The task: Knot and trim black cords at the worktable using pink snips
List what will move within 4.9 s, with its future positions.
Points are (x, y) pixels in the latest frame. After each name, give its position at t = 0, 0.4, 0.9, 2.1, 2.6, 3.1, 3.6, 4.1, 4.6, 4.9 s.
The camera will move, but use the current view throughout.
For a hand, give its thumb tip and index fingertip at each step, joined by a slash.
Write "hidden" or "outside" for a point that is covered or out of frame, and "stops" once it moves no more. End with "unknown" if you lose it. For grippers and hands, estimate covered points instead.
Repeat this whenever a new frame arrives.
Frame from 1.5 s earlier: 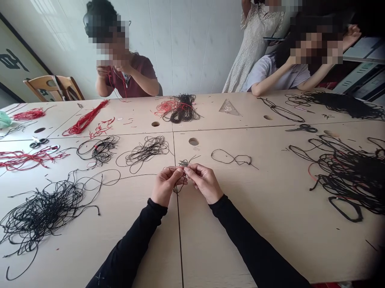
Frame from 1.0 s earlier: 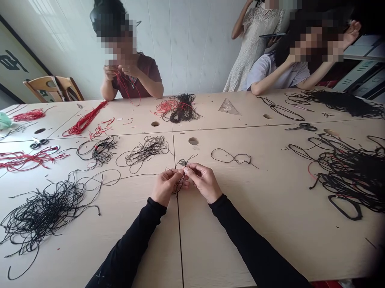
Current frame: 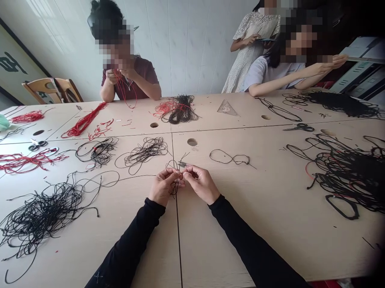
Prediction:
black cord being knotted: (177, 176) (178, 176) (181, 178) (178, 175) (182, 177) (175, 173) (180, 172) (177, 171) (171, 171) (167, 169)
left hand: (183, 172)/(178, 173) (185, 173)/(180, 175) (186, 172)/(181, 177) (182, 169)/(179, 173) (189, 175)/(183, 180) (179, 167)/(177, 172) (183, 175)/(179, 180) (184, 177)/(181, 185) (174, 168)/(168, 174) (169, 165)/(163, 170)
right hand: (185, 172)/(184, 178) (183, 170)/(180, 172) (184, 169)/(184, 174) (182, 171)/(182, 177) (185, 168)/(184, 173) (183, 171)/(180, 174) (185, 171)/(184, 169) (180, 174)/(178, 177) (258, 151)/(258, 157) (256, 145)/(254, 156)

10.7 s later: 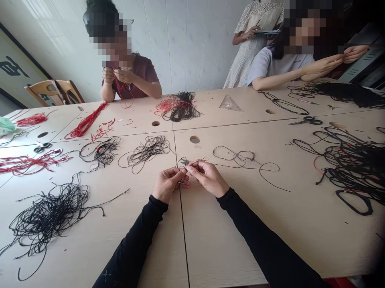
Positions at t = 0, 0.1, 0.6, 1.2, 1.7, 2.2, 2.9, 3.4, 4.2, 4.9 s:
left hand: (188, 169)/(186, 174) (187, 169)/(185, 174) (187, 168)/(184, 172) (182, 165)/(179, 171) (178, 164)/(177, 167) (179, 164)/(178, 167) (180, 164)/(179, 169) (182, 165)/(180, 172) (184, 167)/(182, 172) (187, 169)/(186, 175)
right hand: (188, 168)/(187, 170) (188, 168)/(187, 170) (187, 171)/(187, 173) (190, 165)/(191, 170) (176, 177)/(176, 177) (176, 177)/(177, 182) (186, 166)/(186, 167) (189, 165)/(189, 170) stops

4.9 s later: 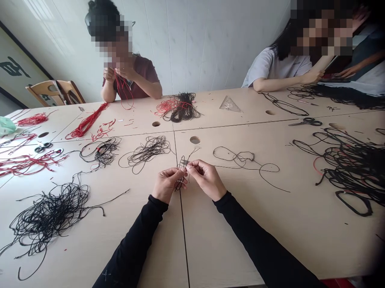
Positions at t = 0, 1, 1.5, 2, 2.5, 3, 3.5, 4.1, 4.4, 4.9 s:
left hand: (187, 169)/(186, 176) (188, 169)/(186, 176) (188, 170)/(184, 174) (181, 166)/(179, 172) (180, 165)/(178, 171) (185, 168)/(183, 172) (186, 169)/(184, 174) (188, 170)/(185, 176) (184, 167)/(181, 173) (180, 165)/(178, 172)
right hand: (188, 166)/(188, 171) (188, 168)/(187, 171) (188, 170)/(187, 172) (199, 161)/(198, 162) (185, 172)/(184, 173) (187, 167)/(186, 166) (188, 165)/(191, 162) (187, 167)/(186, 166) (188, 166)/(187, 167) (185, 169)/(185, 158)

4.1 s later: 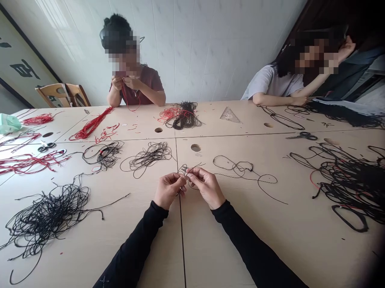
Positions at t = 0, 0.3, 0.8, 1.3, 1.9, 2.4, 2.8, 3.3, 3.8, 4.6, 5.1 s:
black cord being knotted: (184, 177) (182, 176) (179, 177) (177, 176) (173, 175) (183, 177) (181, 177) (183, 176) stops
left hand: (189, 177)/(186, 182) (185, 174)/(182, 179) (182, 171)/(179, 178) (179, 170)/(176, 176) (178, 169)/(175, 172) (187, 175)/(184, 180) (187, 175)/(184, 180) (187, 174)/(184, 182) stops
right hand: (188, 174)/(187, 173) (189, 173)/(188, 173) (186, 176)/(186, 165) (186, 178)/(188, 171) (186, 179)/(188, 176) (191, 170)/(190, 171) (191, 171)/(189, 171) (189, 174)/(186, 177) (188, 175)/(187, 180) (189, 175)/(186, 179) (188, 175)/(183, 175)

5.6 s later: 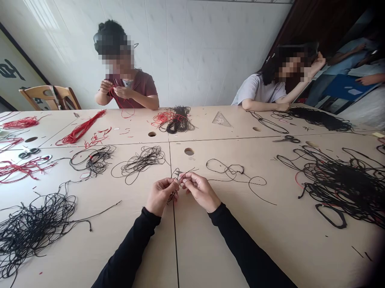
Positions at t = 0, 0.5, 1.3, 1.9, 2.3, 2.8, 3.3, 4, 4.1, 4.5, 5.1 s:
left hand: (182, 180)/(178, 189) (182, 181)/(179, 189) (181, 181)/(179, 189) (183, 183)/(179, 191) (183, 183)/(178, 192) (180, 177)/(181, 187) (169, 172)/(172, 179) (186, 183)/(184, 184) (184, 182)/(183, 183) (175, 175)/(175, 178) (176, 175)/(177, 179)

